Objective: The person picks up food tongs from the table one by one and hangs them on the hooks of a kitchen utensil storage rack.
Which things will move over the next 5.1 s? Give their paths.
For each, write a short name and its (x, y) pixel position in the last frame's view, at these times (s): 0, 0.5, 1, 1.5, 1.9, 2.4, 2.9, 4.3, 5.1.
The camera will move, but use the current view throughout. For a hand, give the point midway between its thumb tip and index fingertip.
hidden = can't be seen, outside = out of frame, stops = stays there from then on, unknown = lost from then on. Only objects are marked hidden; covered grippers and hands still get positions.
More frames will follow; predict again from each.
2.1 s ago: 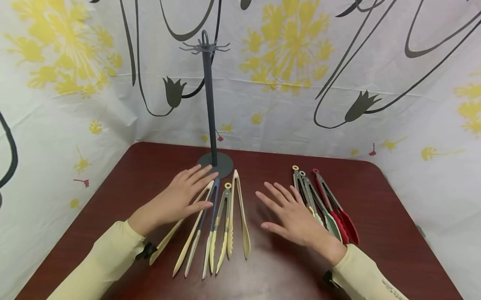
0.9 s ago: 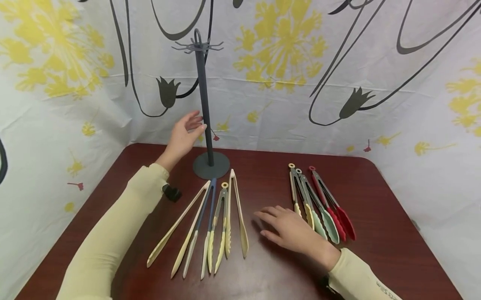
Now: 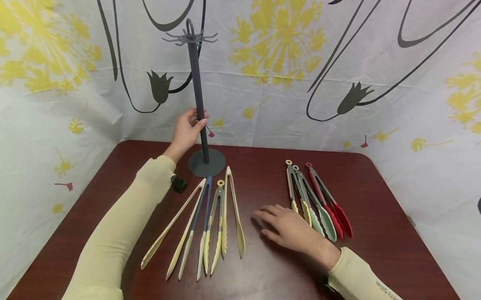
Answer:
dark gray utensil rack with hooks: (199, 100) (205, 101) (218, 101) (228, 101) (243, 103) (259, 109) (276, 120) (284, 152) (283, 154)
cream plastic tongs with toothed tips: (232, 210) (232, 210) (232, 210) (232, 210) (241, 213) (238, 213) stops
left hand: (211, 115) (215, 114) (228, 113) (237, 113) (250, 115) (266, 122) (282, 137) (285, 183) (282, 191)
right hand: (261, 221) (260, 221) (263, 223) (253, 233) (254, 237) (252, 240) (252, 239) (255, 243) unknown

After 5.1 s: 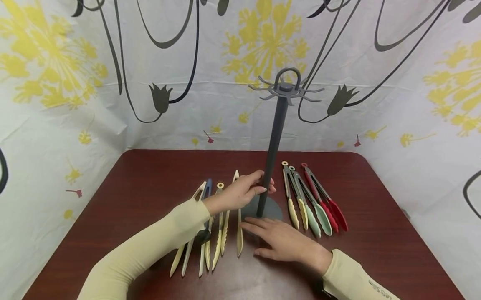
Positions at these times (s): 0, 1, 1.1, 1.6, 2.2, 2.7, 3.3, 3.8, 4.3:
left hand: (274, 187) (274, 190) (275, 190) (275, 188) (260, 191) (231, 199) (212, 191) (226, 193) (235, 194)

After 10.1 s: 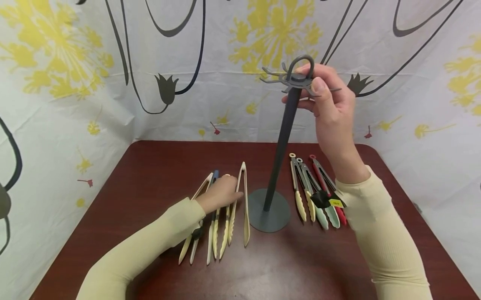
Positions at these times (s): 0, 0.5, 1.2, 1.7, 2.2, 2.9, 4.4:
cream plastic tongs with toothed tips: (241, 203) (242, 204) (242, 201) (244, 186) (246, 172) (244, 147) (250, 131)
left hand: (242, 196) (243, 198) (242, 194) (245, 183) (249, 173) (249, 153) (254, 141)

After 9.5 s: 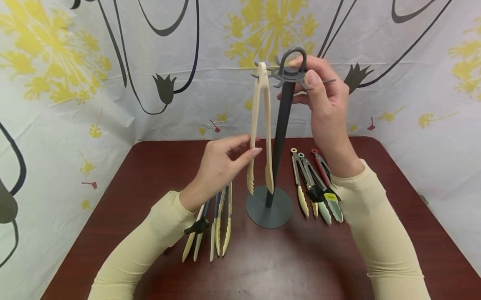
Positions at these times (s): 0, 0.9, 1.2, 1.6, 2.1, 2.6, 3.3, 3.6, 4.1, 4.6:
left hand: (264, 148) (260, 149) (257, 146) (250, 143) (243, 148) (240, 152) (240, 167) (242, 174) (242, 186) (238, 193)

